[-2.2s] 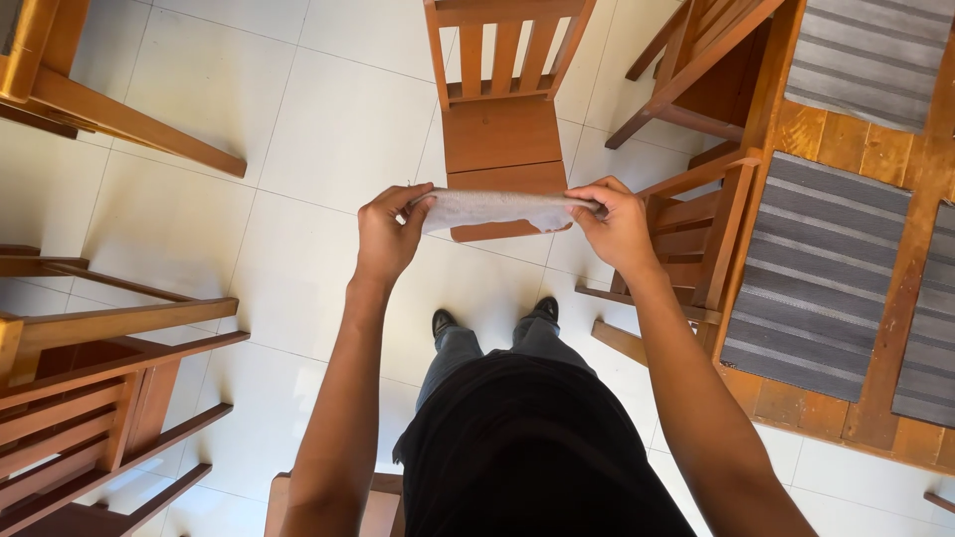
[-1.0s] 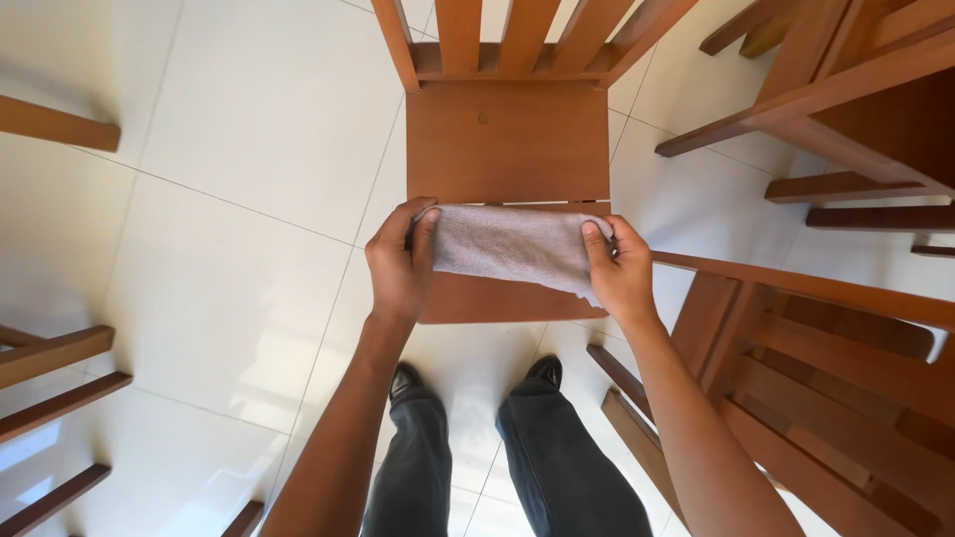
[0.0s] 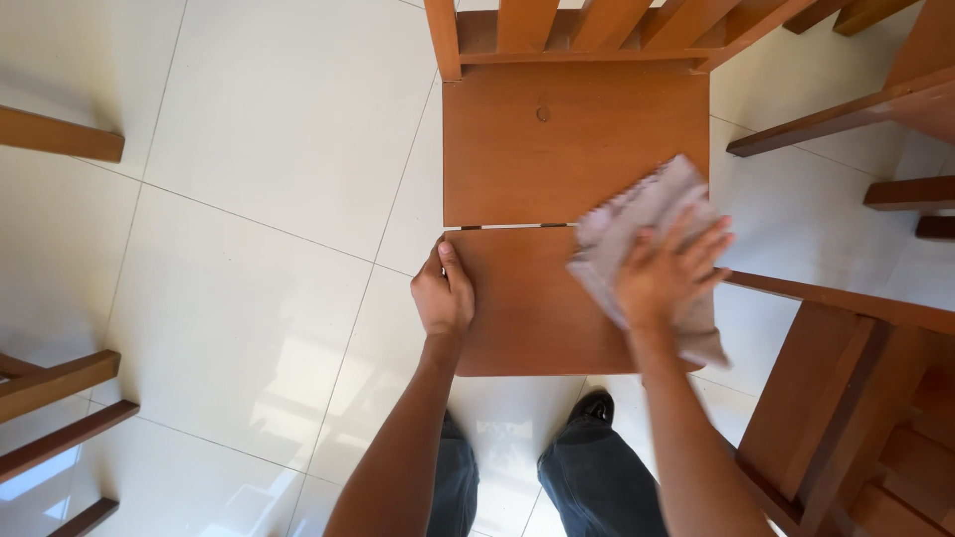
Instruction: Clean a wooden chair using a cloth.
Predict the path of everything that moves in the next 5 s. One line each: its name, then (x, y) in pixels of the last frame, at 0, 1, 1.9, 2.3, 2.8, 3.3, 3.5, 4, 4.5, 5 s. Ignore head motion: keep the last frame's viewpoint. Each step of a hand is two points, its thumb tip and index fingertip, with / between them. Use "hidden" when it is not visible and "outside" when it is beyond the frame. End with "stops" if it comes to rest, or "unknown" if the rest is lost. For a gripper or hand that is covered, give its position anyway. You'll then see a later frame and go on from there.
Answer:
light grey cloth: (652, 257) (614, 234) (576, 160) (584, 133) (564, 137) (574, 144) (623, 166) (679, 228) (696, 342) (619, 345)
left hand: (442, 243)/(445, 236) (448, 243)/(445, 223) (474, 150)/(479, 147) (489, 137)/(479, 106) (481, 136)/(459, 106) (465, 151)/(468, 107) (463, 146)/(464, 102) (475, 262)/(461, 230) (459, 342)/(449, 307) (458, 324)/(454, 287)
right hand: (605, 249)/(632, 204) (565, 237)/(580, 182) (520, 177)/(514, 126) (549, 101)/(584, 57) (512, 141)/(502, 88) (523, 140)/(542, 75) (584, 168)/(601, 106) (658, 208)/(698, 162) (678, 327)/(704, 285) (575, 353)/(585, 304)

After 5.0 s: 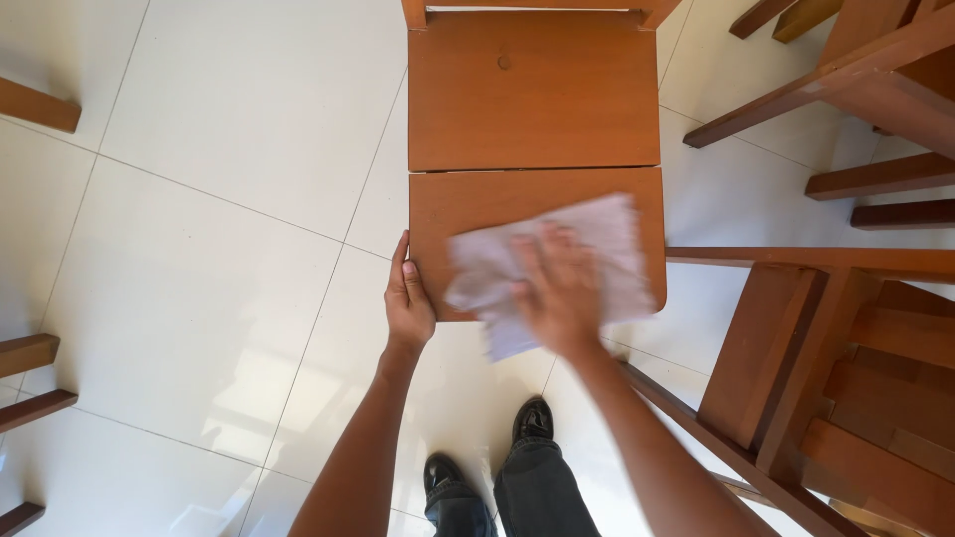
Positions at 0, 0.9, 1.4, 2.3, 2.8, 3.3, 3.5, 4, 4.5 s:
light grey cloth: (552, 274) (482, 262) (469, 248) (450, 165) (458, 133) (444, 191) (432, 254) (431, 242) (603, 285)
left hand: (409, 261)/(408, 232) (410, 295)/(385, 275) (478, 240)/(416, 207) (464, 142)/(436, 96) (487, 100)/(440, 60) (432, 171)/(406, 169) (416, 230)/(403, 239) (435, 238)/(405, 227) (635, 307)/(636, 282)
right hand: (514, 284)/(522, 238) (614, 233)/(606, 199) (548, 208)/(561, 170) (498, 133)/(524, 67) (517, 125)/(529, 80) (513, 122)/(515, 83) (502, 119)/(502, 89) (543, 215)/(554, 178) (669, 261)/(689, 227)

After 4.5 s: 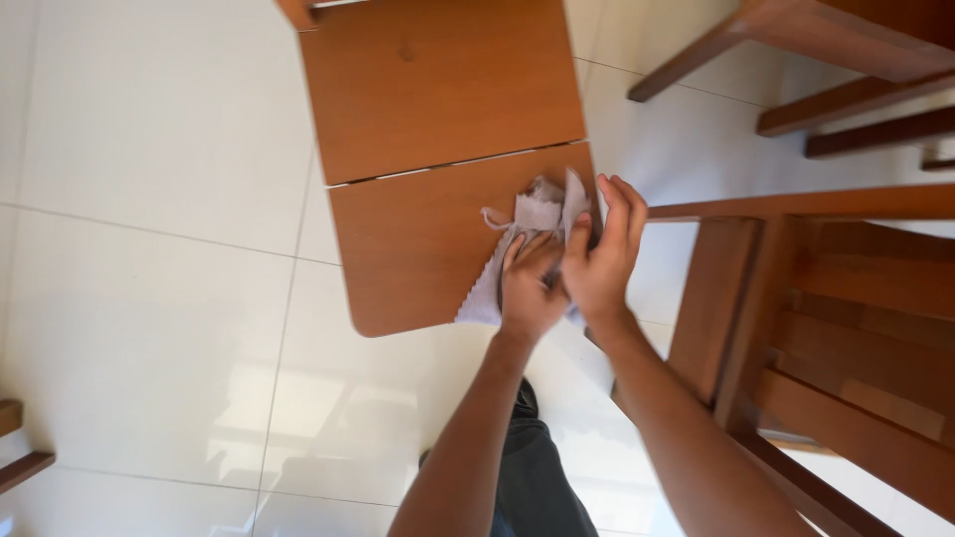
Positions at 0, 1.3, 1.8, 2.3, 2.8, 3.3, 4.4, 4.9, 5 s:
light grey cloth: (530, 251) (557, 213) (560, 183) (528, 282) (570, 517) hidden hidden hidden hidden
left hand: (568, 268)/(565, 242) (465, 214)/(441, 176) (467, 213)/(443, 175) (466, 229)/(469, 210) (531, 535)/(557, 455) unknown
right hand: (588, 217)/(602, 178) (571, 170)/(591, 135) (562, 154)/(590, 111) (546, 274)/(532, 245) outside unknown

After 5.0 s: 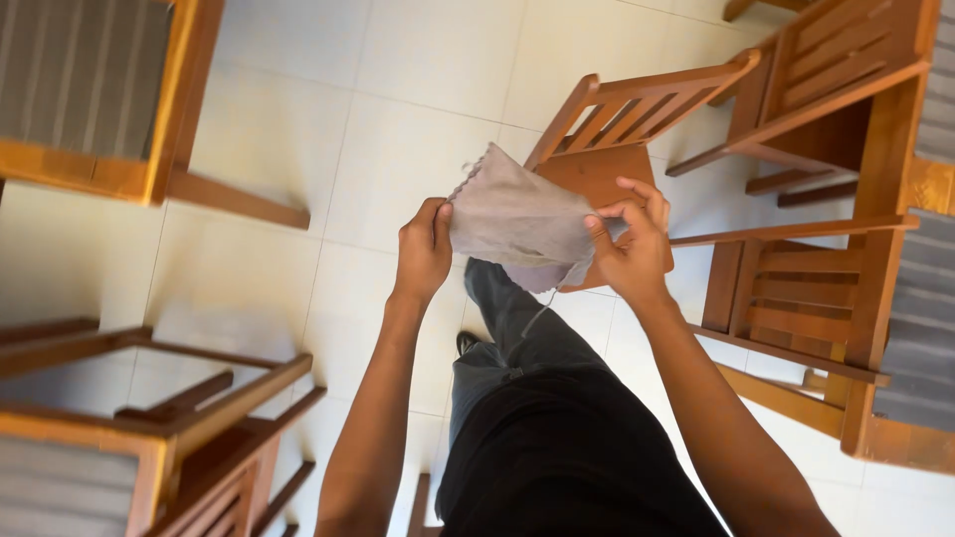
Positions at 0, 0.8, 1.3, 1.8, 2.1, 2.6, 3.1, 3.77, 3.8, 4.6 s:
light grey cloth: (518, 221) outside outside (736, 10) (740, 28) (733, 43) (693, 80) (687, 72) (671, 75) (637, 83)
left hand: (446, 205)/(452, 211) outside outside outside outside/(804, 1) (784, 41)/(781, 48) (749, 99)/(736, 98) (743, 99)/(733, 115) stops
right hand: (585, 221)/(601, 220) (670, 38)/(673, 48) (686, 34)/(681, 50) (695, 83)/(686, 95) (698, 80)/(689, 92) (690, 70)/(688, 85) (723, 52)/(729, 79) (695, 55)/(707, 81) (679, 58)/(691, 84) (647, 67)/(651, 93)

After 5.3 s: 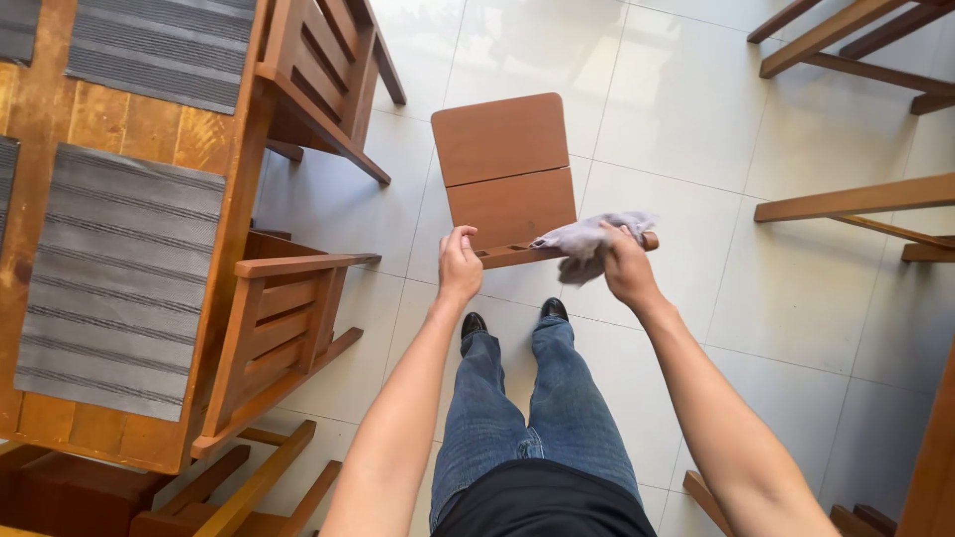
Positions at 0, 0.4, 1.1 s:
light grey cloth: (594, 243) (732, 237) (617, 239)
left hand: (464, 237)/(472, 231) (464, 252)/(474, 249) (599, 248)/(595, 243)
right hand: (597, 254)/(585, 236) (763, 234)/(745, 224) (635, 213)/(637, 223)

